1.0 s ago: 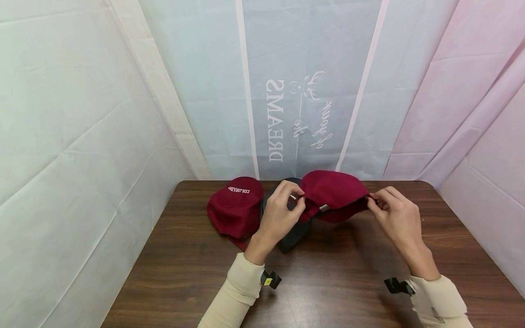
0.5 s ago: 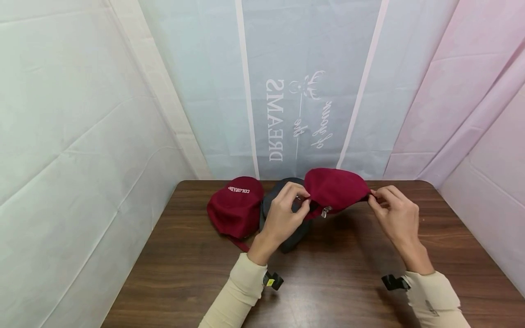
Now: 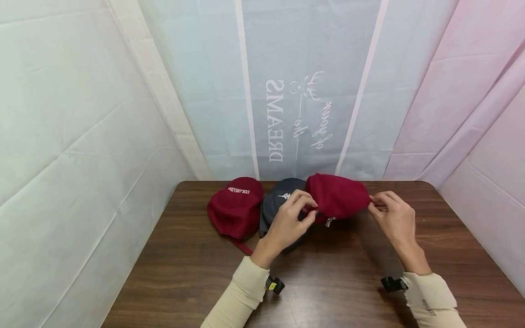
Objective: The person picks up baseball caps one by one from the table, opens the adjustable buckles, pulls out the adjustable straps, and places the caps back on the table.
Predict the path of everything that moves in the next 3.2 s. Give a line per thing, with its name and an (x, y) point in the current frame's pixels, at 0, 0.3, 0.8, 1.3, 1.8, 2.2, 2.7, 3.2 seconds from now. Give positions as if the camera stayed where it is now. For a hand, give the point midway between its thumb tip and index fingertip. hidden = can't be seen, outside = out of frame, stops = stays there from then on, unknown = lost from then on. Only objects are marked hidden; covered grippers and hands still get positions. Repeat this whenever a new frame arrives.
maroon baseball cap with white lettering: (337, 197) (338, 202) (339, 210) (339, 213) stops
left hand: (321, 211) (327, 218) (336, 231) (344, 241) (347, 243) (350, 242) (341, 240) (312, 222)
right hand: (379, 203) (376, 205) (376, 212) (375, 211) (379, 215) (379, 212) (379, 207) (380, 206)

